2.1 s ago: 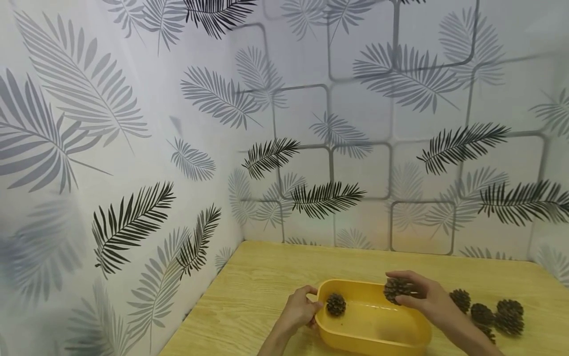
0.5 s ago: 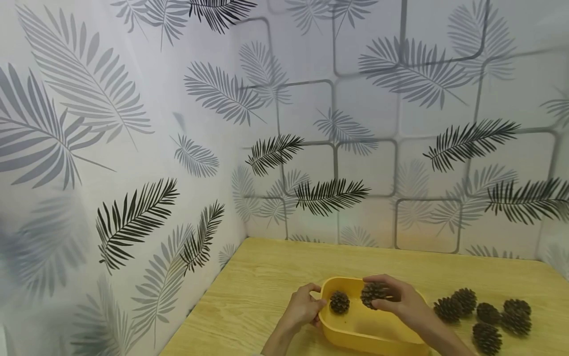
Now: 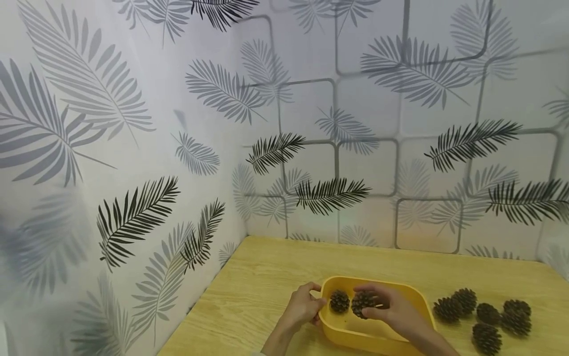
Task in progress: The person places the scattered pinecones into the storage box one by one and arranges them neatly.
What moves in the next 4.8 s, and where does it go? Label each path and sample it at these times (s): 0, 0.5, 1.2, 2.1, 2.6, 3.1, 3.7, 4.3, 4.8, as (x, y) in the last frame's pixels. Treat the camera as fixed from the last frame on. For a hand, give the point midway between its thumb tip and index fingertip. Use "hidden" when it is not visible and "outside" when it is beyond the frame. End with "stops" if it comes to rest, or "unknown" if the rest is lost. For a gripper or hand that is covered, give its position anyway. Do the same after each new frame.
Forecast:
brown pinecone: (364, 305) (356, 309) (349, 311) (345, 315) (344, 317) (342, 321) stops
right hand: (351, 288) (345, 292) (338, 296) (336, 301) (335, 304) (335, 308) (337, 307) (339, 303) (340, 296)

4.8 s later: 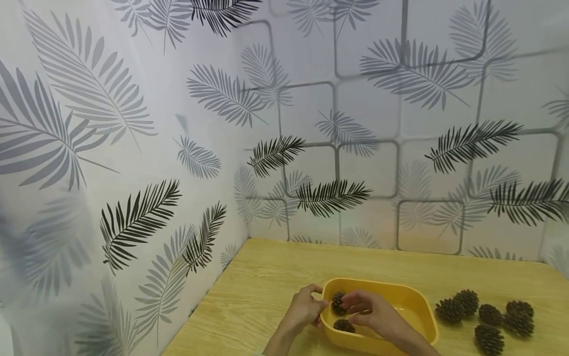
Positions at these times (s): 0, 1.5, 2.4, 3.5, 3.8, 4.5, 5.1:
right hand: (341, 298) (371, 288) (398, 281) (433, 279) (443, 281) (468, 286) (474, 293)

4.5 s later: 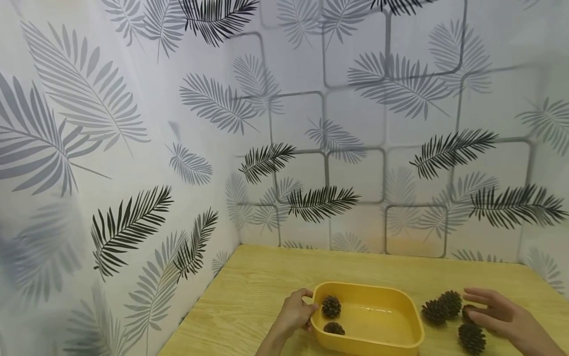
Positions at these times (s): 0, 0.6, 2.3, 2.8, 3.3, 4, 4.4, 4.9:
brown pinecone: (472, 337) (472, 337) (468, 334) (472, 333) (476, 325) (473, 319) (468, 316) (458, 311)
right hand: (451, 286) (456, 293) (447, 323) (449, 323) (452, 314) (449, 310) (444, 304) (436, 297)

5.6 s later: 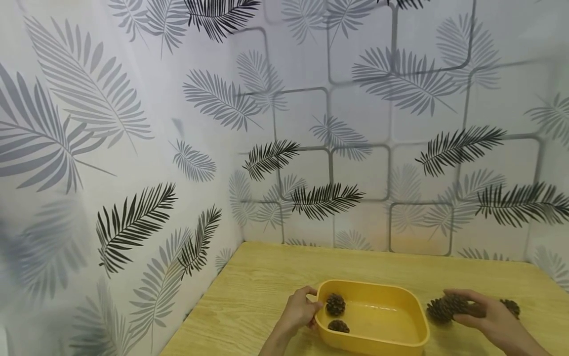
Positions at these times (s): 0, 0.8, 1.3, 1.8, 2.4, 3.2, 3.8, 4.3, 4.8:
brown pinecone: (454, 305) (442, 299) (432, 296) (418, 292) (408, 290) (396, 291) (389, 289) (382, 292) (372, 293)
right hand: (434, 291) (425, 283) (415, 281) (403, 279) (395, 278) (384, 278) (378, 277) (372, 279) (363, 280)

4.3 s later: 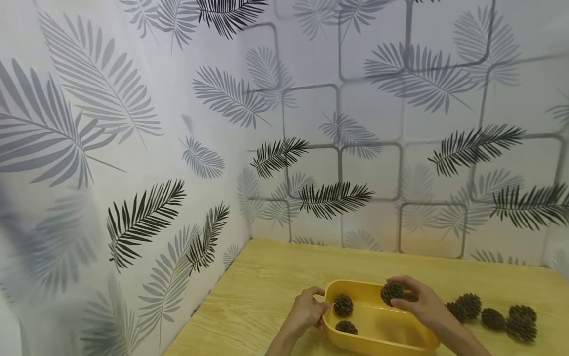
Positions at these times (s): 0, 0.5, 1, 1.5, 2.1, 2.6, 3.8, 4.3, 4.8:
brown pinecone: (392, 294) (382, 294) (374, 294) (369, 297) (368, 302) stops
right hand: (381, 281) (372, 281) (365, 282) (360, 286) (357, 291) (357, 292) (366, 291) (368, 290) (370, 285)

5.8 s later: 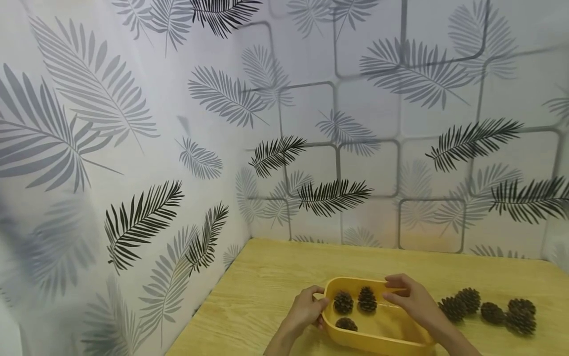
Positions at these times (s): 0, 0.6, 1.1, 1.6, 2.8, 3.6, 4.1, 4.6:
right hand: (377, 277) (394, 270) (412, 269) (432, 271) (453, 286) (443, 294) (439, 294) (437, 296)

